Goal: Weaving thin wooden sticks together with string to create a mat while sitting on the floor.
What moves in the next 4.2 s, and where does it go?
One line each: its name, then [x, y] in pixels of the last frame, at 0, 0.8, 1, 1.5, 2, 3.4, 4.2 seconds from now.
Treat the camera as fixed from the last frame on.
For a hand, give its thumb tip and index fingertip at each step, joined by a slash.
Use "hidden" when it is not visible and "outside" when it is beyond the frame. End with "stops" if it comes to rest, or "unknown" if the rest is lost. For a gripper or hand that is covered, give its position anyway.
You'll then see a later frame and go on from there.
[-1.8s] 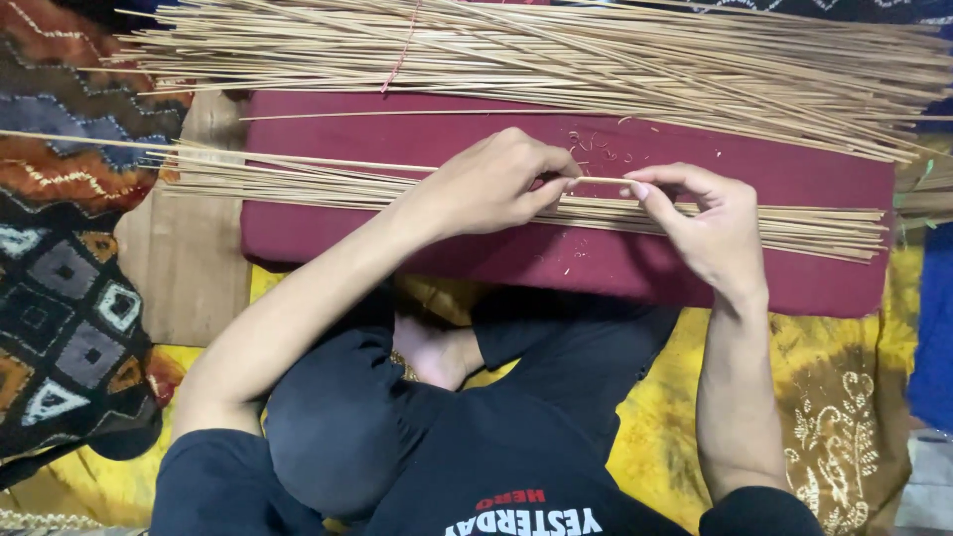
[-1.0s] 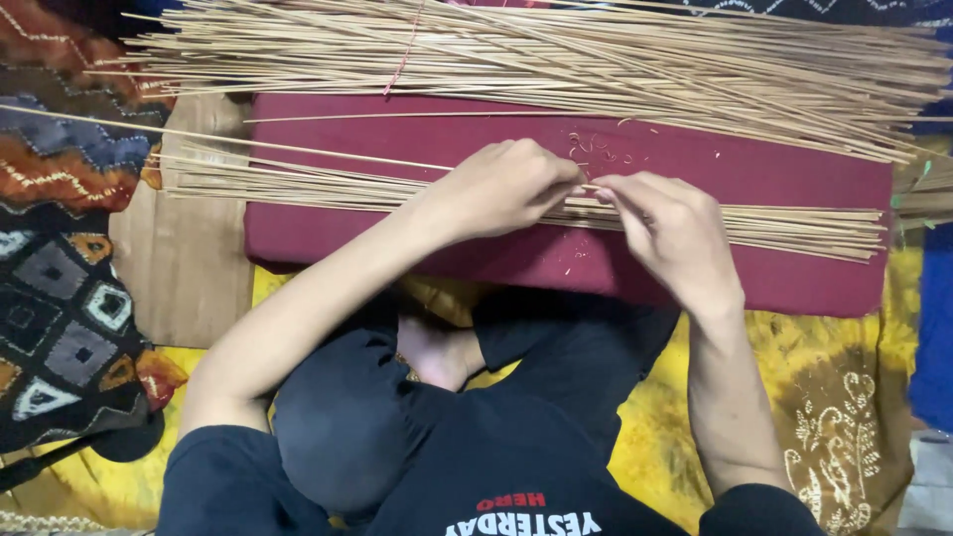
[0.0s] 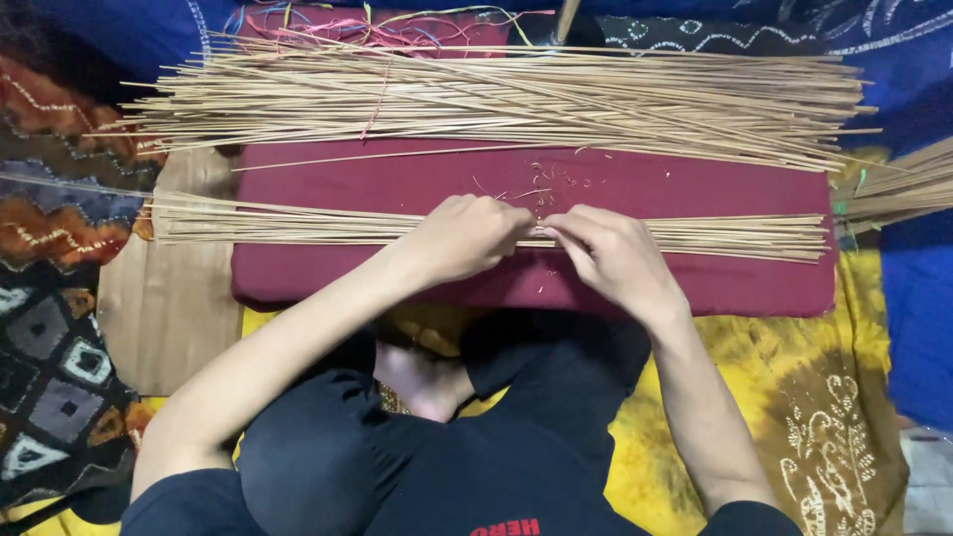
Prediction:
thin wooden stick: [424, 219] [502, 204] [505, 220] [568, 206] [644, 212] [730, 234] [686, 244]
left hand: [509, 237]/[514, 242] [486, 212]/[493, 217] [499, 223]/[503, 232] [493, 212]/[496, 218] [490, 196]/[484, 205] [482, 200]/[485, 205] [449, 154]/[464, 145]
right hand: [556, 234]/[544, 229] [572, 216]/[564, 206] [543, 227]/[538, 219] [572, 214]/[568, 208] [581, 208]/[577, 203] [564, 214]/[552, 210] [545, 188]/[528, 185]

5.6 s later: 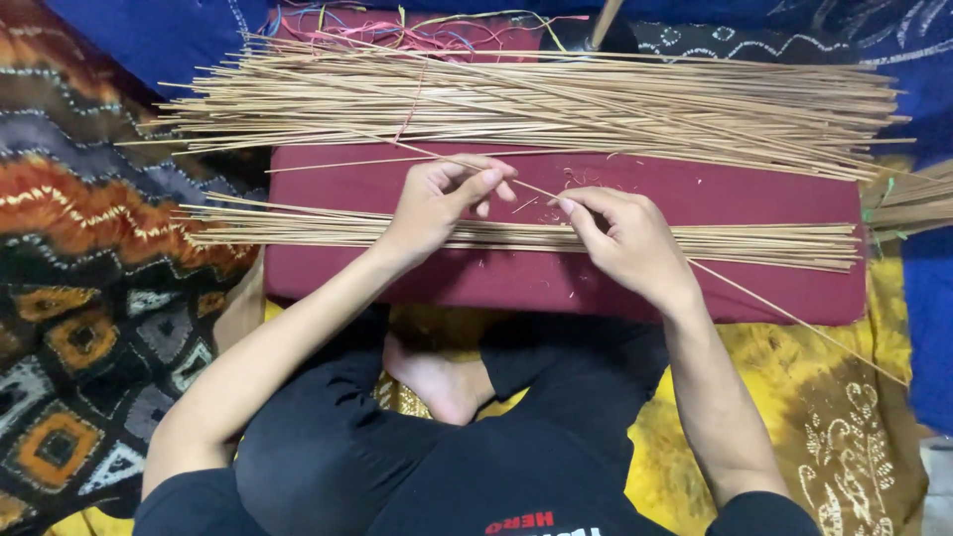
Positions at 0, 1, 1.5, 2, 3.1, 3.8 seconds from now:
thin wooden stick: [633, 232] [630, 224] [516, 205] [477, 186] [356, 180] [329, 180]
left hand: [496, 176]/[508, 169] [500, 181]/[518, 178] [517, 199]/[531, 197] [514, 188]/[529, 184] [540, 194]/[550, 189] [546, 198]/[556, 195]

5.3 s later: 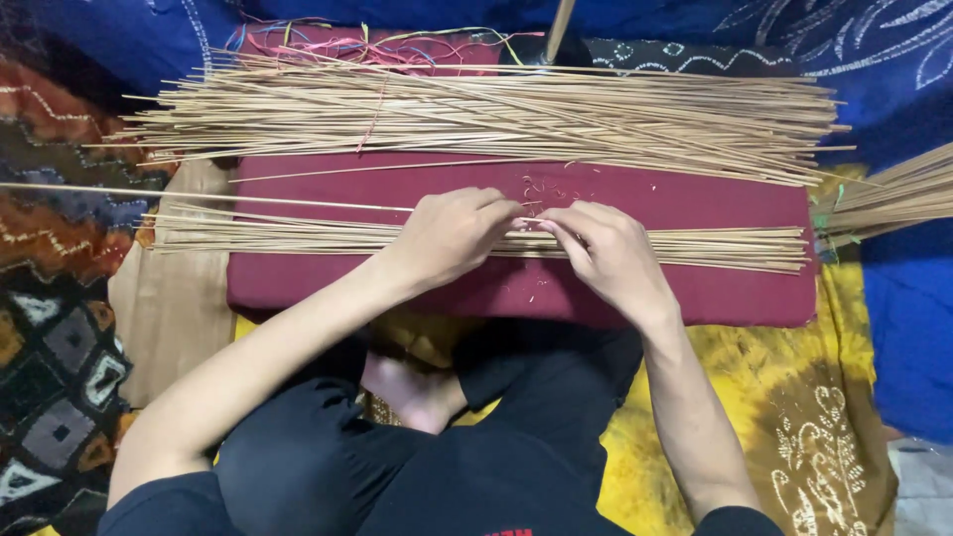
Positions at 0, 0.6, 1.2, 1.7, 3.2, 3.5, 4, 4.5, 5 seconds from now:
thin wooden stick: [283, 201] [271, 217] [266, 230] [262, 230] [253, 203] [240, 214] [238, 208] [235, 205] [223, 191]
left hand: [511, 221]/[516, 212] [506, 232]/[514, 232] [508, 231]/[518, 227] [512, 235]/[511, 231] [513, 239]/[493, 232] [511, 232]/[493, 226] [510, 234]/[482, 228] [520, 229]/[483, 222] [515, 225]/[516, 227]
right hand: [550, 227]/[541, 222] [540, 233]/[530, 228] [556, 231]/[552, 224] [550, 230]/[549, 225] [567, 227]/[550, 226] [595, 218]/[576, 196] [582, 220]/[563, 213] stops

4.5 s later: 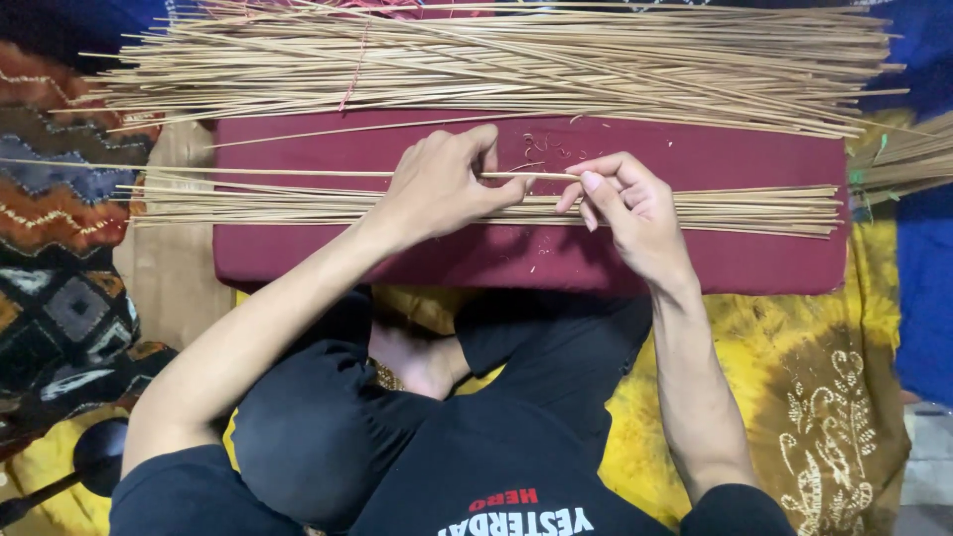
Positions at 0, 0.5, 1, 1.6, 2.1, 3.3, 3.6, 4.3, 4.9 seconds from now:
thin wooden stick: [209, 170] [194, 155] [173, 148] [186, 150] [208, 177] [211, 162] [266, 156] [425, 182] [478, 195]
left hand: [522, 188]/[483, 181] [517, 185]/[518, 186] [525, 196]/[492, 189] [534, 194]/[488, 187] [521, 181]/[520, 179] [519, 203]/[522, 206] [487, 186]/[496, 186] [463, 189]/[466, 185] [465, 201]/[462, 193]
right hand: [588, 176]/[569, 167] [586, 181]/[567, 171] [569, 185]/[544, 177] [572, 184]/[546, 170] [629, 162]/[605, 149] [552, 205]/[543, 190] [586, 197]/[579, 188] [590, 195]/[580, 192] [587, 204]/[587, 196]

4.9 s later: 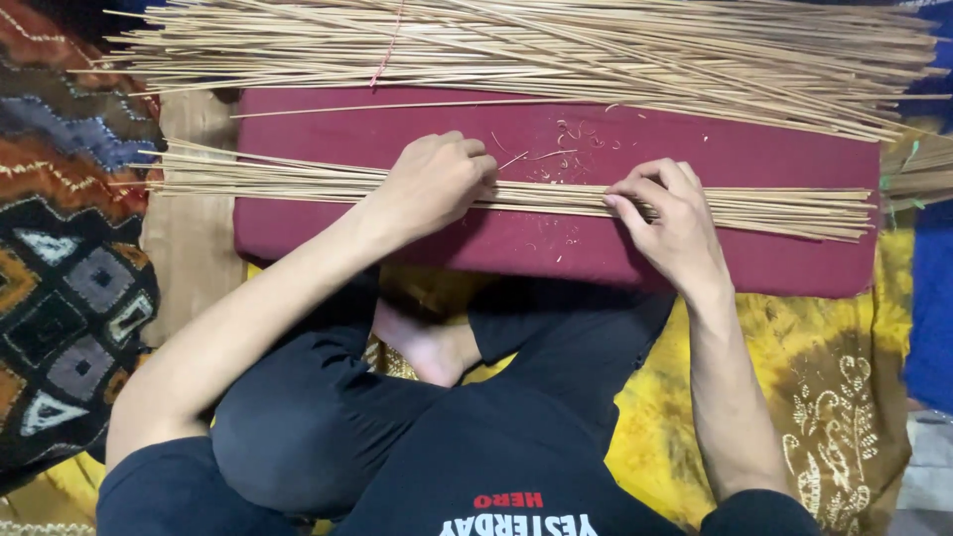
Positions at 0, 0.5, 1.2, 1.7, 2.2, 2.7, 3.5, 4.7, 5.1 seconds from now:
thin wooden stick: hidden hidden hidden hidden hidden [348, 132] [268, 141] [208, 133] [206, 135]
left hand: [485, 192]/[483, 183] [481, 202]/[473, 194] [505, 45]/[508, 32] [505, 66]/[507, 46] [498, 70]/[506, 33] [505, 116]/[517, 106] [515, 147]/[517, 148] [527, 156]/[507, 154] [526, 151]/[507, 150]
right hand: [610, 202]/[610, 194] [612, 210]/[612, 202] [627, 104]/[634, 84] [620, 88]/[622, 78] [635, 80]/[631, 60] [647, 107]/[635, 96] [645, 149]/[634, 134] [663, 136]/[640, 133] [707, 115]/[685, 120]

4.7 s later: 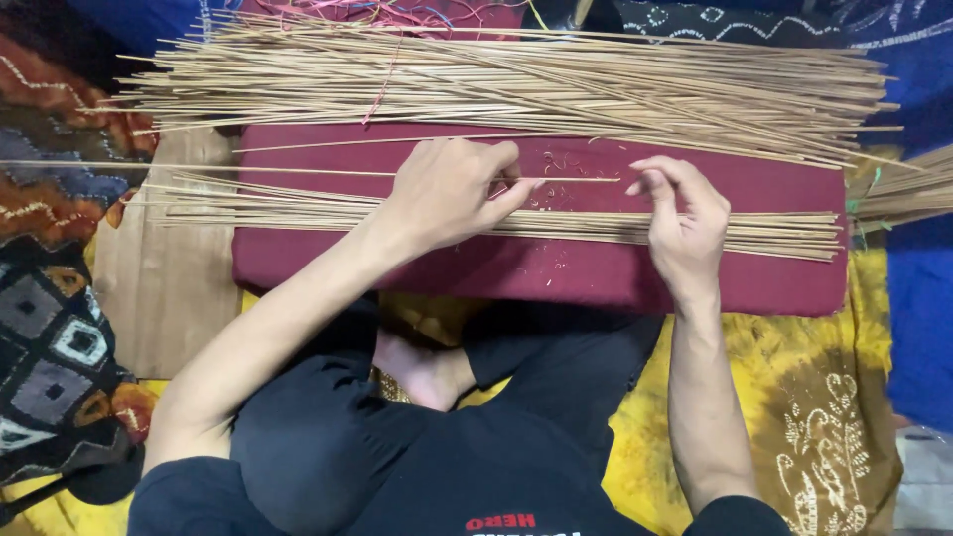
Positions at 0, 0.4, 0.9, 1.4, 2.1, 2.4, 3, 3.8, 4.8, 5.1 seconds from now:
thin wooden stick: [223, 167] [221, 169] [232, 191] [246, 191] [190, 155] [189, 158] [282, 167] [394, 164] [492, 187] [521, 176]
left hand: [524, 186]/[505, 184] [523, 182]/[505, 181] [537, 185]/[540, 184] [525, 191]/[541, 196] [522, 197]/[512, 197] [524, 199]/[508, 195] [519, 196]/[529, 196] [517, 179]/[509, 185] [518, 193]/[509, 199] [499, 179]/[498, 183]
right hand: [649, 169]/[628, 166] [688, 150]/[668, 153] [609, 182]/[606, 178] [632, 175]/[631, 172] [558, 204]/[559, 177] [564, 196]/[550, 188] [582, 202]/[565, 191] [598, 192]/[588, 183] [568, 198]/[559, 189] [592, 187]/[584, 179]

